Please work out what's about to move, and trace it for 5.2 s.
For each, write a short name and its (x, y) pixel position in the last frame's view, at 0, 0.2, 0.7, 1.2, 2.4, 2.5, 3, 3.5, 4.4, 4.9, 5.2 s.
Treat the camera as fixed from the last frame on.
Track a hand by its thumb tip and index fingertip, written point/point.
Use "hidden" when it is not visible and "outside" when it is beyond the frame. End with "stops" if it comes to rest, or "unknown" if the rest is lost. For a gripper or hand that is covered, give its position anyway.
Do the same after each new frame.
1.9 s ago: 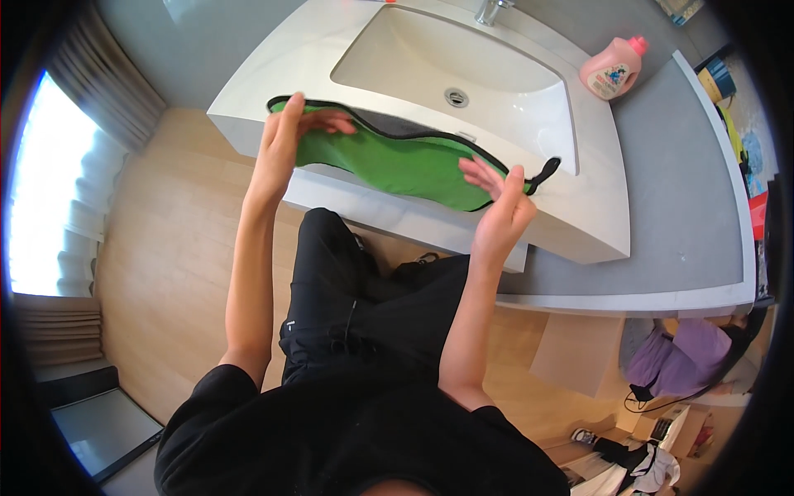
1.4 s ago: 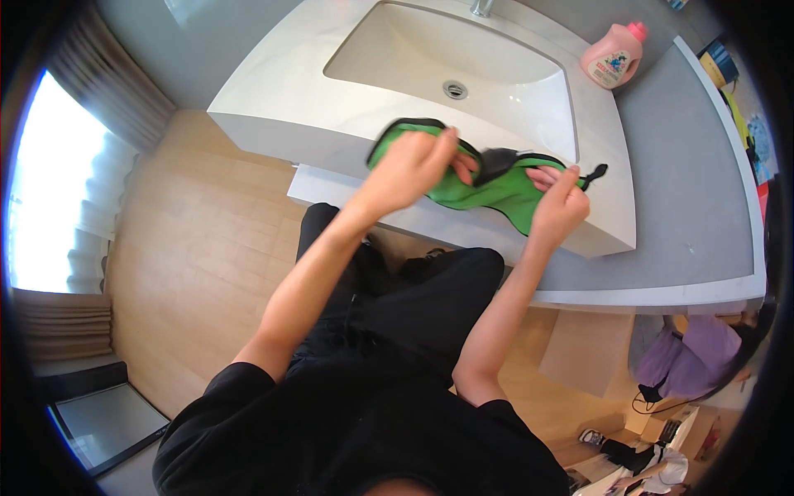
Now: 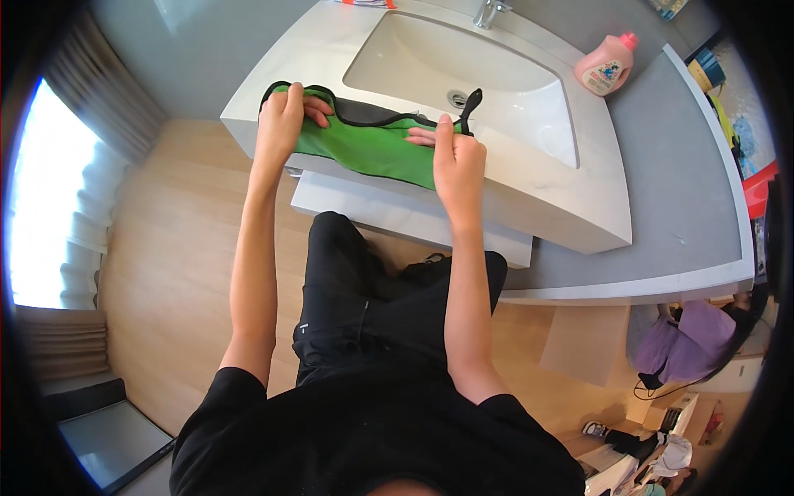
green cloth with black trim: (370, 144) (379, 147) (525, 201) (550, 211) (338, 126) (339, 125) (384, 158) (482, 200) (489, 211) (483, 208) (479, 210)
left hand: (297, 86)/(324, 112) (313, 88)/(338, 118) (512, 142)/(509, 181) (543, 159)/(535, 199) (275, 69)/(294, 95) (276, 71)/(294, 97) (303, 105)/(331, 135) (409, 139)/(437, 176) (428, 146)/(442, 183) (407, 168)/(425, 189) (417, 154)/(435, 182)
right hand: (443, 116)/(422, 153) (459, 120)/(434, 148) (597, 177)/(566, 185) (614, 200)/(585, 205) (403, 86)/(385, 116) (403, 87)/(385, 117) (470, 130)/(442, 157) (573, 211)/(537, 229) (571, 200)/(535, 219) (575, 207)/(537, 219) (571, 201)/(528, 217)

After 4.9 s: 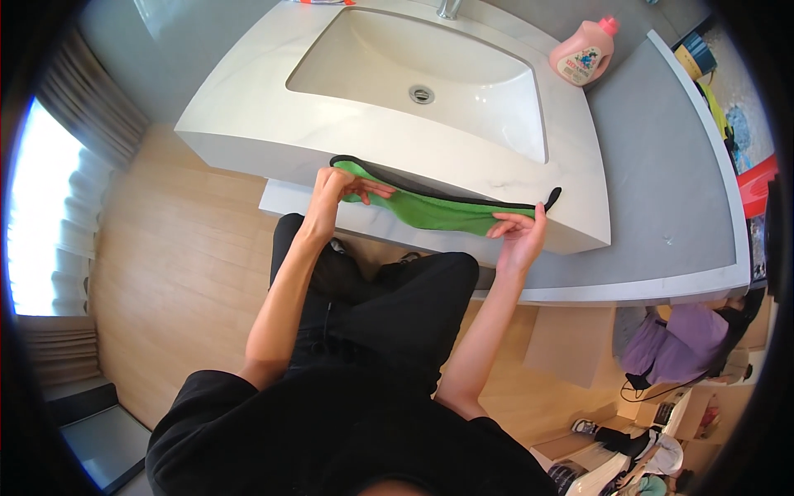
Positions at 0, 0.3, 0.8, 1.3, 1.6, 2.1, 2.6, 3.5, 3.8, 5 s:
green cloth with black trim: (437, 211) (432, 213) (414, 210) (353, 183) (311, 176) (322, 175) (386, 187) (439, 217) (362, 199) (320, 180)
left hand: (351, 171)/(373, 193) (358, 156)/(382, 185) (330, 147)/(354, 175) (261, 133)/(290, 158) (227, 128)/(250, 152) (233, 124)/(275, 160) (290, 129)/(332, 174) (381, 152)/(410, 193) (296, 136)/(327, 169) (244, 122)/(260, 172)
right hand: (545, 207)/(501, 220) (539, 201)/(490, 219) (518, 190)/(466, 213) (469, 171)/(416, 200) (417, 154)/(365, 189) (419, 157)/(377, 193) (500, 184)/(450, 205) (529, 194)/(488, 217) (454, 167)/(406, 193) (422, 159)/(384, 192)

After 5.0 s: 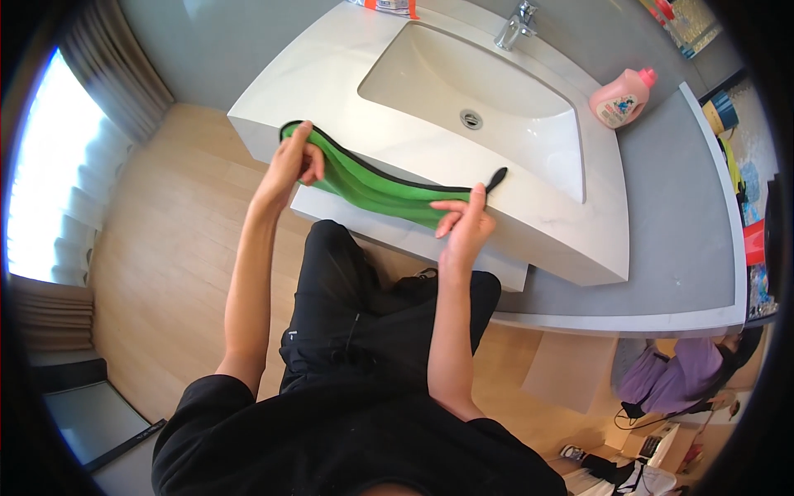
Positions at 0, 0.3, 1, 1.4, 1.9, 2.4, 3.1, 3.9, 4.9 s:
green cloth with black trim: (382, 193) (458, 222) (498, 235) (467, 223) (358, 190) (380, 200) (556, 266) (494, 235) (351, 186)
left hand: (307, 121)/(318, 175) (395, 151)/(404, 209) (432, 171)/(459, 214) (399, 154)/(424, 202) (289, 122)/(320, 157) (310, 125)/(341, 170) (537, 216)/(549, 258) (432, 164)/(456, 206) (278, 115)/(305, 155)
right hand: (482, 187)/(440, 213) (550, 222)/(511, 239) (582, 246)/(546, 248) (563, 229)/(522, 239) (451, 174)/(410, 203) (463, 178)/(428, 209) (618, 262)/(597, 273) (578, 235)/(544, 251) (433, 165)/(386, 192)

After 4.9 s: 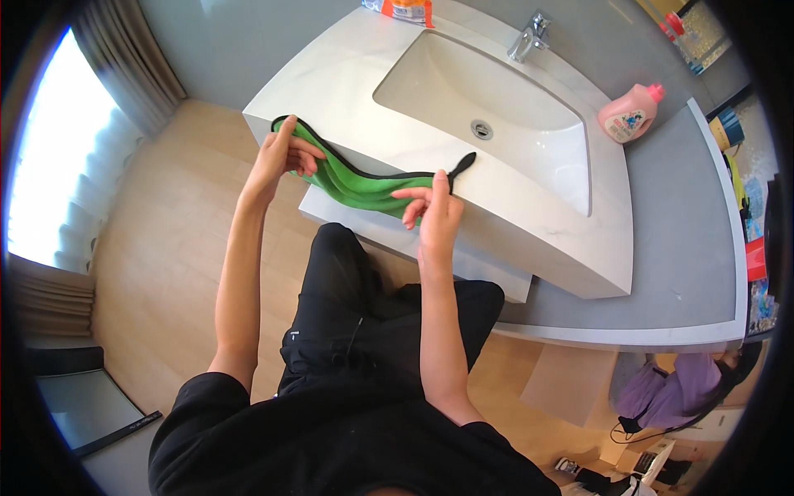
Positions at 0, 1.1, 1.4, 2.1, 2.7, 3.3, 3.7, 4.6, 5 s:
green cloth with black trim: (363, 190) (518, 247) (502, 243) (338, 168) (341, 182) (506, 255) (550, 270) (461, 226) (345, 170)
left hand: (294, 116)/(319, 157) (469, 186)/(488, 223) (446, 179)/(467, 218) (259, 109)/(288, 139) (277, 111)/(301, 152) (473, 192)/(490, 232) (526, 220)/(535, 257) (393, 158)/(422, 196) (260, 112)/(287, 137)
right hand: (445, 173)/(398, 198) (594, 257)/(562, 259) (586, 256)/(549, 265) (434, 166)/(384, 193) (424, 163)/(382, 181) (580, 250)/(548, 259) (615, 275)/(589, 280) (545, 229)/(516, 246) (428, 167)/(387, 187)

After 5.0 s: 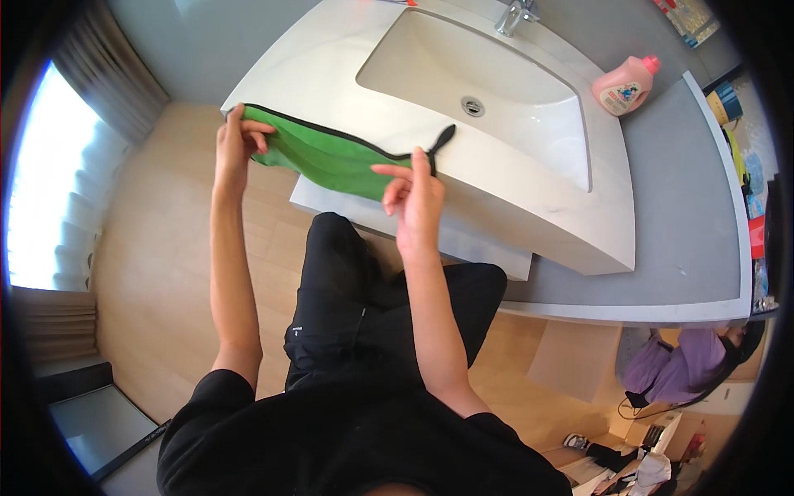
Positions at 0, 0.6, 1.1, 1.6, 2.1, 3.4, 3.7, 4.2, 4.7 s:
green cloth with black trim: (333, 159) (327, 159) (466, 221) (576, 255) (570, 258) (466, 172) (394, 147) (319, 117) (448, 160)
left hand: (240, 107)/(270, 130) (234, 103)/(264, 136) (405, 142)/(424, 200) (556, 215)/(555, 265) (555, 218)/(564, 252) (454, 134)/(458, 119) (359, 103)/(374, 98) (267, 88)/(278, 82) (410, 108)/(419, 103)
right hand: (420, 150)/(378, 174) (415, 149)/(377, 174) (549, 207)/(516, 223) (635, 265)/(616, 276) (631, 272)/(610, 274) (499, 162)/(510, 142) (425, 130)/(435, 110) (337, 107)/(345, 90) (496, 139)/(499, 139)

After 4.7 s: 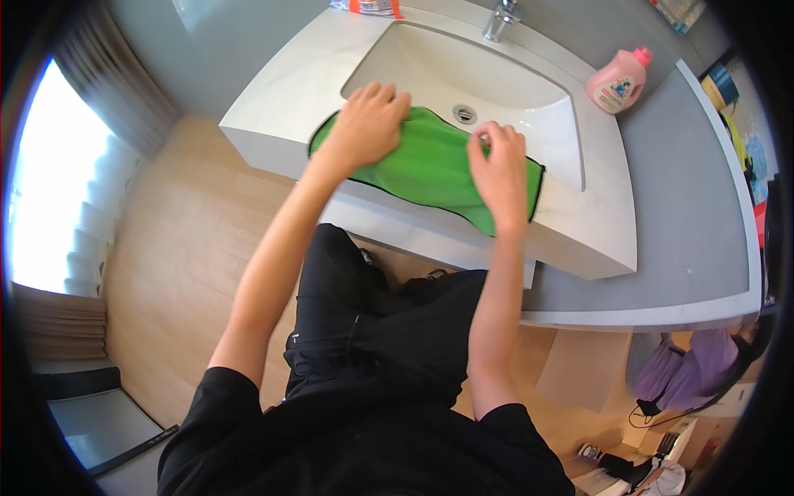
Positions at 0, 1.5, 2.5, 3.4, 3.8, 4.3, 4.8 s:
green cloth with black trim: (431, 164) (406, 158) (420, 162) (565, 224) (532, 209) (358, 144) (316, 140)
left hand: (391, 116)/(399, 111) (370, 115)/(367, 115) (398, 123)/(391, 114) (561, 198)/(561, 186) (523, 179)/(523, 170) (327, 100)/(322, 101) (293, 104)/(281, 106)
right hand: (477, 140)/(481, 140) (439, 141)/(440, 131) (465, 141)/(463, 137) (595, 208)/(598, 203) (562, 197)/(568, 190) (386, 125)/(390, 114) (338, 117)/(344, 112)

